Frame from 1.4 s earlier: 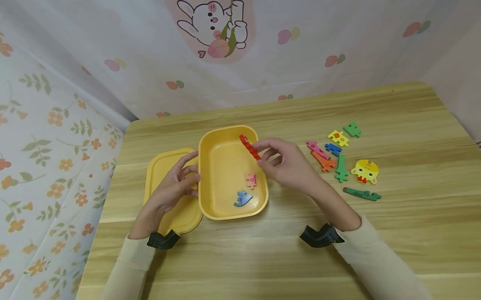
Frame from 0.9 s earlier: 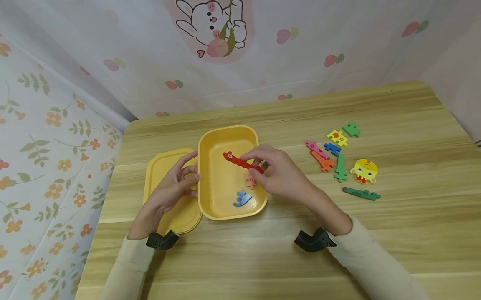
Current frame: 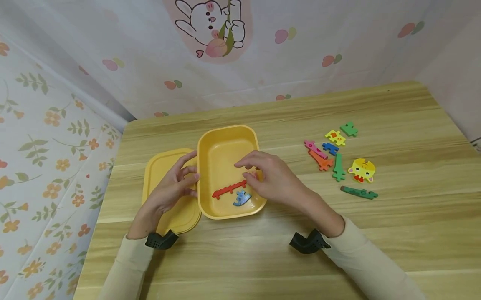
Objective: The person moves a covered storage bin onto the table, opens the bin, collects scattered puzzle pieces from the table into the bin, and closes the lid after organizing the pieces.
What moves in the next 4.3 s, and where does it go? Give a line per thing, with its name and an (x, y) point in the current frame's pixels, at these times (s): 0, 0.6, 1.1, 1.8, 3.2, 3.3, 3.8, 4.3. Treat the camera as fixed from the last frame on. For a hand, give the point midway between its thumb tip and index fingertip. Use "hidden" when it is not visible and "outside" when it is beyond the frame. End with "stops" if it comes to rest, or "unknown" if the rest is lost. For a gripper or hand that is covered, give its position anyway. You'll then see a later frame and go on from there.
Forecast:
right hand: (242, 172) (250, 165) (268, 150) (295, 144) (309, 147) stops

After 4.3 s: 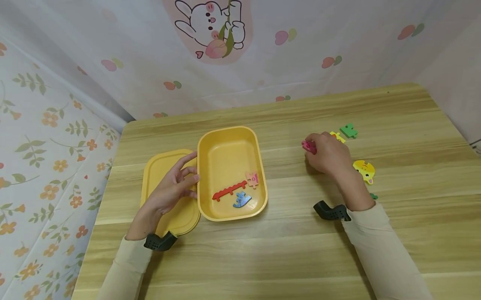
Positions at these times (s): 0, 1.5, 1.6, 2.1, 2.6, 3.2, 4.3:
long pink puzzle piece: (310, 148) (303, 142) (302, 142) (296, 141) (293, 142) (286, 151) (269, 162)
right hand: (310, 148) (301, 142) (300, 142) (296, 142) (291, 141) (283, 144) (267, 154)

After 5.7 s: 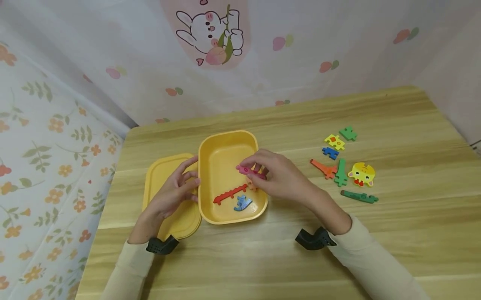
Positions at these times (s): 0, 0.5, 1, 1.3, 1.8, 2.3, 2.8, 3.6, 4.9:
long pink puzzle piece: (251, 172) (247, 177) (243, 178) (236, 179) stops
right hand: (245, 174) (244, 180) (241, 182) (243, 179) (261, 159) (273, 154) (279, 155) (314, 167) (318, 161)

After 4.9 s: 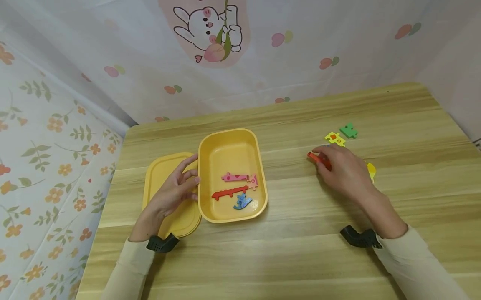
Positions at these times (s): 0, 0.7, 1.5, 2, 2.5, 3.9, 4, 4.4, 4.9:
orange puzzle piece: (319, 160) (314, 150) (305, 136) (295, 142) (285, 145) (258, 157) (256, 158) (247, 167) (242, 177)
right hand: (318, 159) (312, 149) (306, 135) (296, 136) (285, 141) (257, 152) (255, 154) (247, 167) (244, 175)

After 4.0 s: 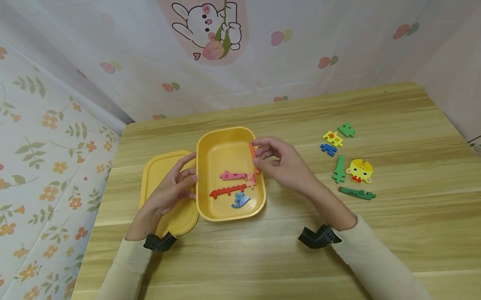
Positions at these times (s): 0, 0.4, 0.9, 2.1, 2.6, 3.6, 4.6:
orange puzzle piece: (254, 157) (246, 166) (241, 175) (224, 182) stops
right hand: (254, 153) (245, 166) (242, 174) (264, 158) (290, 143) (313, 139) (326, 142)

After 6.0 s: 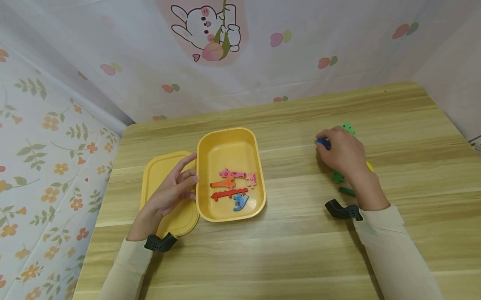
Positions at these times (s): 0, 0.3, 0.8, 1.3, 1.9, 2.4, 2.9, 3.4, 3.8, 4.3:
small dark blue puzzle piece: (324, 143) (322, 141) (309, 141) (305, 141) (298, 146) (293, 148) (285, 153) (277, 156) (270, 159) (260, 164)
right hand: (320, 141) (318, 140) (308, 141) (305, 141) (301, 142) (294, 145) (285, 149) (278, 153) (270, 159) (260, 165)

